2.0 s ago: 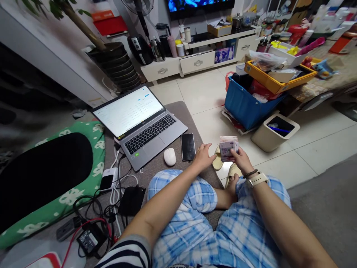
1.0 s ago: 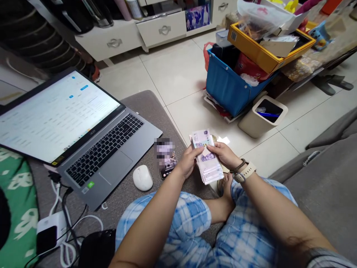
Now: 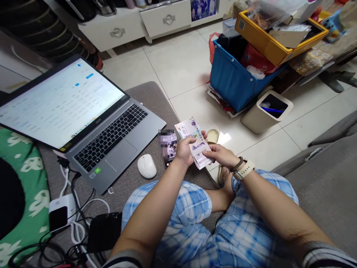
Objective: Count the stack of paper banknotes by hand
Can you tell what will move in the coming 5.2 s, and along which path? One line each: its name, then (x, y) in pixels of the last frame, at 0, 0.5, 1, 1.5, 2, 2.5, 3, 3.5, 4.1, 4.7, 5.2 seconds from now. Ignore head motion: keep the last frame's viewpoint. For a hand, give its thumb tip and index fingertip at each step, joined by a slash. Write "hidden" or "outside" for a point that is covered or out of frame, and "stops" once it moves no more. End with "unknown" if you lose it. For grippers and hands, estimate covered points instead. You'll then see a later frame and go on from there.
stack of paper banknotes: (195, 143) (191, 142) (192, 142) (192, 142) (191, 141) (191, 140) (193, 140) (197, 142) (212, 151) (210, 151) (215, 145)
left hand: (196, 139)/(200, 129) (194, 139)/(199, 129) (194, 139)/(199, 130) (195, 140)/(200, 131) (194, 139)/(197, 127) (194, 138)/(200, 129) (195, 139)/(199, 126) (203, 144)/(205, 139) (216, 154)/(217, 145) (213, 153)/(215, 147) (212, 143)/(210, 142)
right hand: (201, 152)/(201, 156) (201, 165)/(202, 149) (200, 163)/(203, 152) (201, 160)/(203, 152) (200, 165)/(201, 151) (200, 162)/(202, 151) (199, 163)/(202, 154) (207, 149)/(211, 139) (209, 148)/(216, 123) (212, 143)/(211, 142) (218, 138)/(217, 136)

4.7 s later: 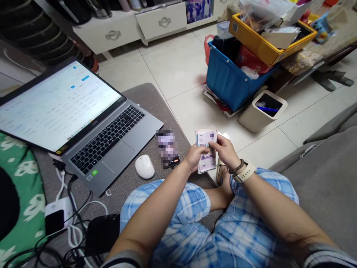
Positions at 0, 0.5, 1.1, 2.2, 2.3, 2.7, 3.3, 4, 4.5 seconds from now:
stack of paper banknotes: (206, 150) (212, 144) (210, 143) (205, 140) (205, 140) (203, 140) (205, 144) stops
left hand: (210, 151)/(211, 146) (208, 142)/(207, 141) (206, 138)/(210, 141) (203, 139)/(205, 139) (205, 140)/(206, 141) (197, 136)/(202, 137) (198, 137)/(204, 137) (206, 141)/(205, 138) (200, 136)/(205, 135)
right hand: (208, 142)/(207, 141) (214, 137)/(213, 135) (215, 136)/(214, 140) (212, 137)/(217, 139) (212, 137)/(217, 140) (213, 136)/(216, 141) (215, 134)/(213, 141) (213, 135)/(217, 139) (214, 135)/(216, 141)

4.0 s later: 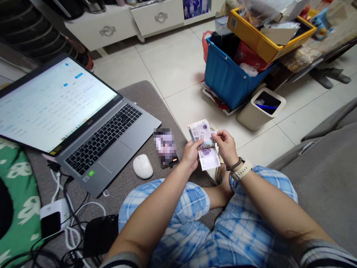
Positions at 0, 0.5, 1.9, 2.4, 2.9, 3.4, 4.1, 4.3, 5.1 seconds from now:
left hand: (205, 139)/(204, 137) (199, 134)/(204, 134) (203, 137)/(204, 137) stops

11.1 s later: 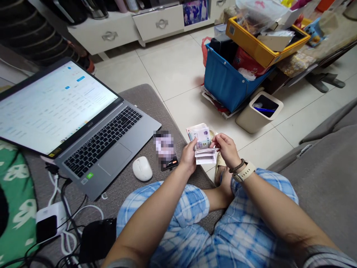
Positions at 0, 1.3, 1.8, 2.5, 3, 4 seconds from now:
left hand: (199, 138)/(203, 139) (200, 139)/(202, 141) (199, 139)/(202, 140) (204, 143)/(202, 140) (199, 138)/(201, 139) (201, 140)/(203, 141)

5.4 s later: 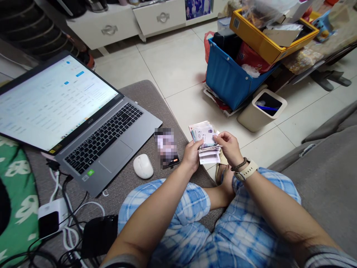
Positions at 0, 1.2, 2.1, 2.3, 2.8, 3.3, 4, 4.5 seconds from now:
left hand: (206, 140)/(206, 138) (199, 136)/(202, 137) (201, 135)/(203, 138) (204, 138)/(203, 138) (203, 137)/(205, 137) (200, 136)/(203, 137) (200, 136)/(203, 137) (204, 137)/(204, 138)
right hand: (214, 136)/(218, 140) (213, 137)/(216, 144) (212, 137)/(214, 148) (210, 139)/(217, 146) (214, 136)/(218, 142) (214, 136)/(216, 139) stops

